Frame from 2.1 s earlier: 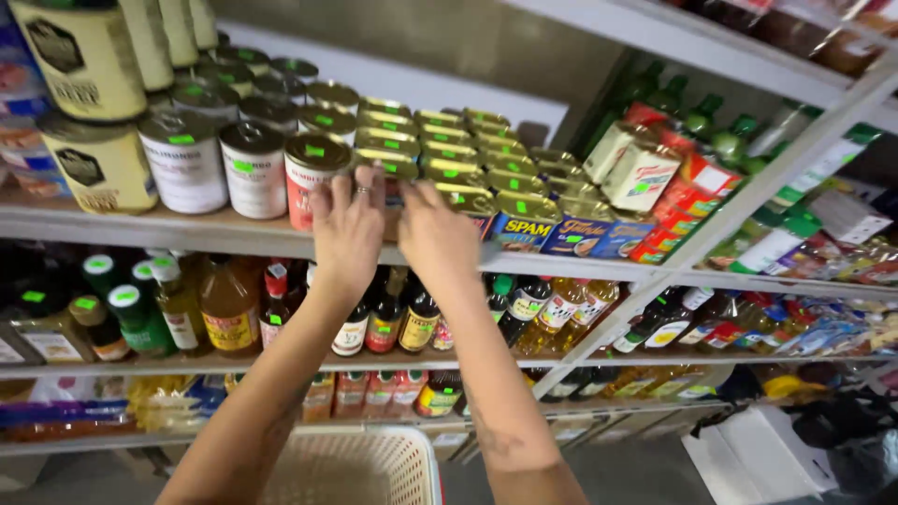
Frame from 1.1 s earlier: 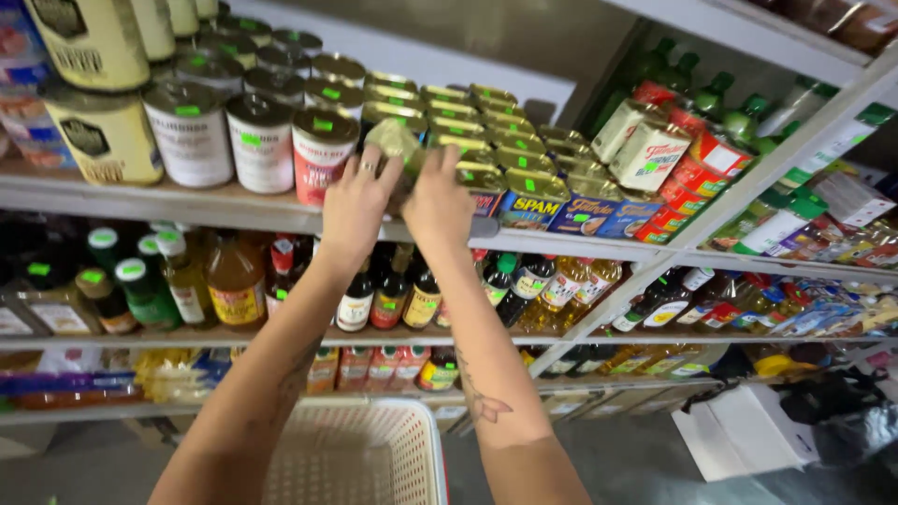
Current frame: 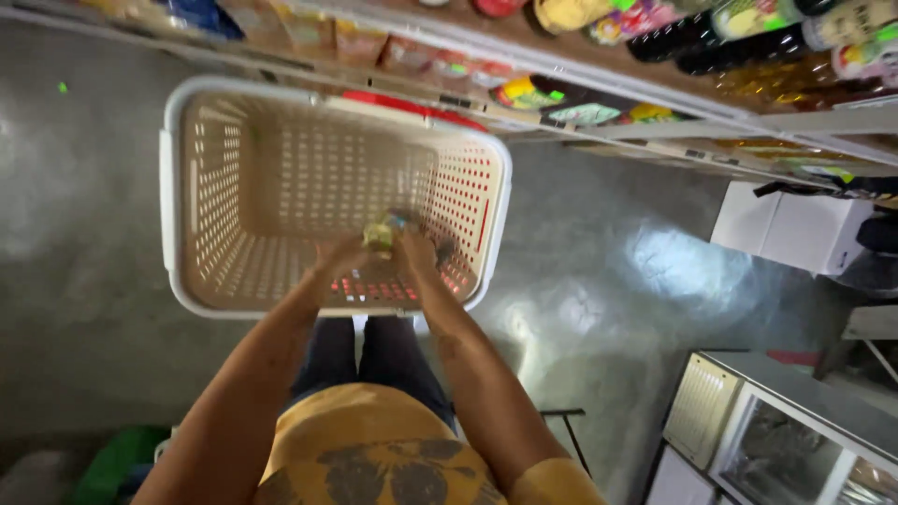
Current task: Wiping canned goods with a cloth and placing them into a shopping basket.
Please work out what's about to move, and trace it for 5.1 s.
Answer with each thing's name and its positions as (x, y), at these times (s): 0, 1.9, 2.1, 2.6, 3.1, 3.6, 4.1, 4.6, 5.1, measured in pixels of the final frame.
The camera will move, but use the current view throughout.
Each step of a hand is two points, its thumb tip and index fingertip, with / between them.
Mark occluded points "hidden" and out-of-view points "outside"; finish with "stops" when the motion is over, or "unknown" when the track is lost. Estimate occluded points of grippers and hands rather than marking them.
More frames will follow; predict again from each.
gray cloth: (441, 248) hidden (547, 231) (440, 243) (490, 158) outside hidden hidden (423, 232)
blue Prem can with gold lid: (379, 236) (384, 273) stops
blue Prem can with gold lid: hidden hidden (512, 199) (379, 227) (337, 227) stops

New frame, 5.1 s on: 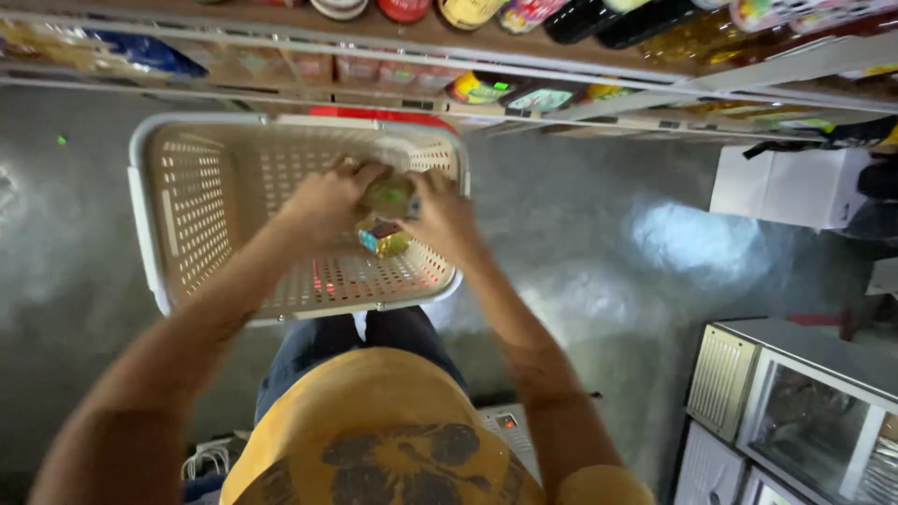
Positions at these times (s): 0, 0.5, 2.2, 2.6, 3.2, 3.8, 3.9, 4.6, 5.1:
gray cloth: (414, 206) hidden hidden hidden (399, 199) outside hidden hidden hidden
left hand: (371, 228)/(387, 168) (387, 226)/(387, 187) unknown
right hand: (404, 225)/(412, 181) (400, 194)/(392, 172) unknown

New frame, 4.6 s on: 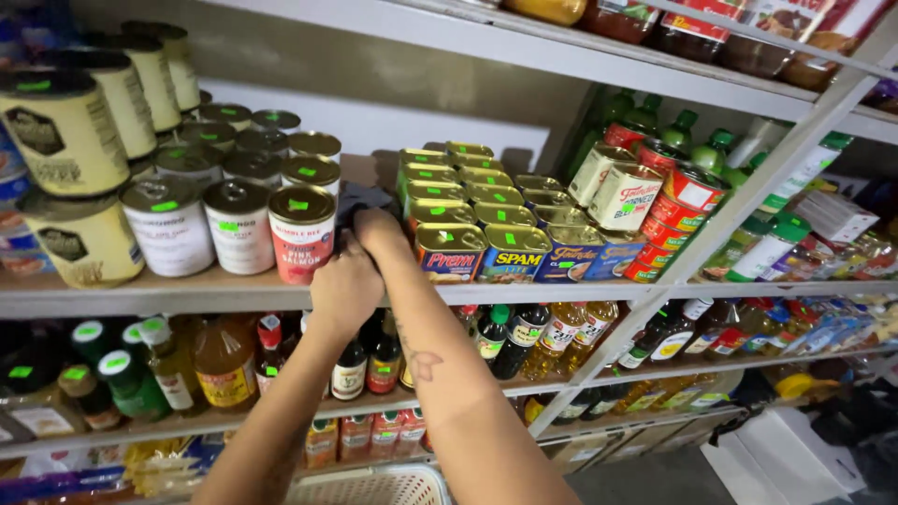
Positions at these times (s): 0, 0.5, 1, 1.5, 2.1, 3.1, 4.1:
gray cloth: (362, 203) (418, 290) (474, 341) (471, 342) (459, 341) (451, 344) outside
left hand: (361, 274)/(352, 256) (386, 273)/(386, 238) (436, 273)/(423, 217) (437, 268)/(426, 221) (434, 272)/(435, 242) (431, 267)/(411, 246) outside
right hand: (363, 219)/(362, 224) (450, 279)/(442, 253) (485, 305)/(481, 249) (482, 307)/(483, 253) (471, 304)/(469, 251) (460, 302)/(464, 262) outside/(390, 504)

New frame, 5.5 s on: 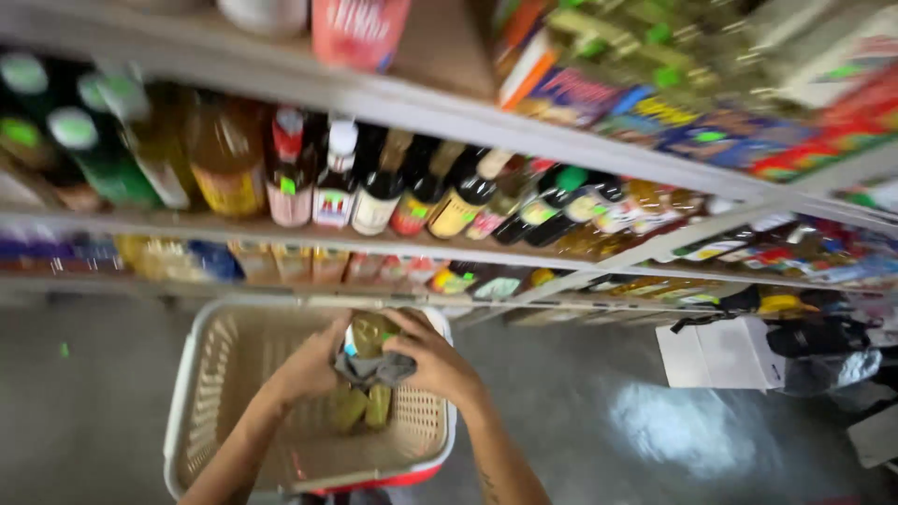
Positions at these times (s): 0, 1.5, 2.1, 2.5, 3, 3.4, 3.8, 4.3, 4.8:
gray cloth: (376, 369) (585, 316) (506, 340) (492, 328) (549, 286) (515, 339) (546, 347) (504, 284) (452, 362)
blue Prem can with gold lid: (368, 338) (475, 295) (475, 319) (446, 301) (481, 326) (433, 283) (463, 340) (437, 298) (406, 280)
left hand: (357, 382)/(363, 306) (491, 317)/(439, 264) (476, 337)/(416, 256) (390, 270)/(391, 241) (492, 347)/(486, 279) (430, 302)/(450, 274) (488, 387)/(474, 257) (387, 275)/(434, 269) (388, 278)/(428, 262)
right hand: (388, 375)/(383, 346) (572, 324)/(567, 263) (481, 326)/(554, 272) (468, 310)/(497, 271) (540, 331)/(531, 288) (491, 386)/(476, 304) (571, 356)/(525, 322) (521, 284)/(536, 259) (477, 348)/(462, 304)

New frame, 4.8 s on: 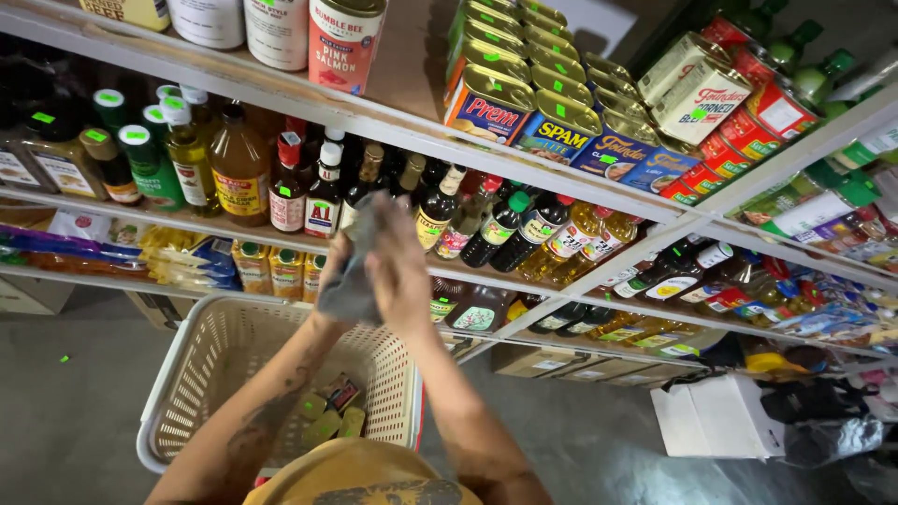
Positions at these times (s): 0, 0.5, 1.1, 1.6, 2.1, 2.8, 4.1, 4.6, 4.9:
gray cloth: (356, 267) (424, 231) (394, 259) (361, 273) (431, 262) (433, 244) (355, 266) (346, 260) (423, 240)
blue Prem can with gold lid: (351, 245) (380, 248) (383, 231) (369, 219) (418, 223) (410, 204) (375, 222) (353, 213) (364, 210)
left hand: (334, 241)/(370, 235) (369, 247)/(379, 228) (371, 236)/(393, 200) (384, 235)/(384, 184) (432, 270)/(408, 197) (392, 212)/(358, 180) (337, 209)/(383, 209) (319, 186)/(378, 206) (283, 181)/(352, 199)
right hand: (373, 253)/(367, 226) (420, 230)/(415, 216) (384, 253)/(406, 218) (391, 256)/(406, 197) (448, 227)/(451, 215) (396, 233)/(442, 215) (339, 270)/(367, 219) (342, 261)/(361, 226) (428, 217)/(427, 201)

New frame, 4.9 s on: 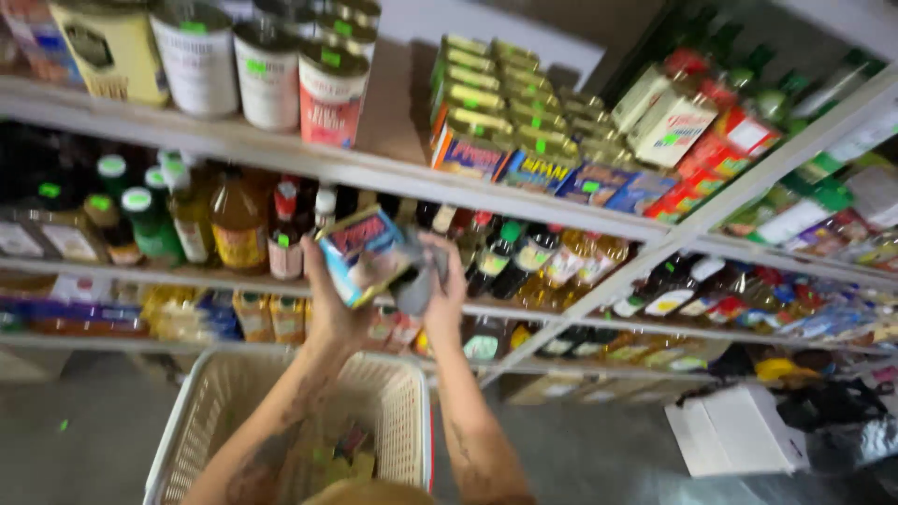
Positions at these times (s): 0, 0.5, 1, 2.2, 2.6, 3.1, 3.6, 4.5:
gray cloth: (421, 278) (420, 286) (416, 205) (389, 168) (392, 168) (389, 163) (425, 261) (349, 412)
blue Prem can with gold lid: (318, 450) (318, 450) (318, 450) (318, 450) (318, 450) (318, 450) (318, 450) (331, 411)
blue Prem can with gold lid: (365, 255) (410, 209) (414, 133) (402, 116) (401, 114) (395, 108) hidden hidden
left hand: (288, 234)/(353, 245) (412, 244)/(379, 191) (396, 152)/(373, 121) (396, 159)/(374, 130) (402, 156)/(379, 130) (405, 148)/(377, 126) unknown
right hand: (425, 256)/(423, 241) (413, 253)/(451, 211) (416, 168)/(459, 146) (405, 196)/(415, 131) (405, 190)/(411, 132) (406, 201)/(403, 142) (411, 274)/(422, 247) (351, 417)/(349, 397)

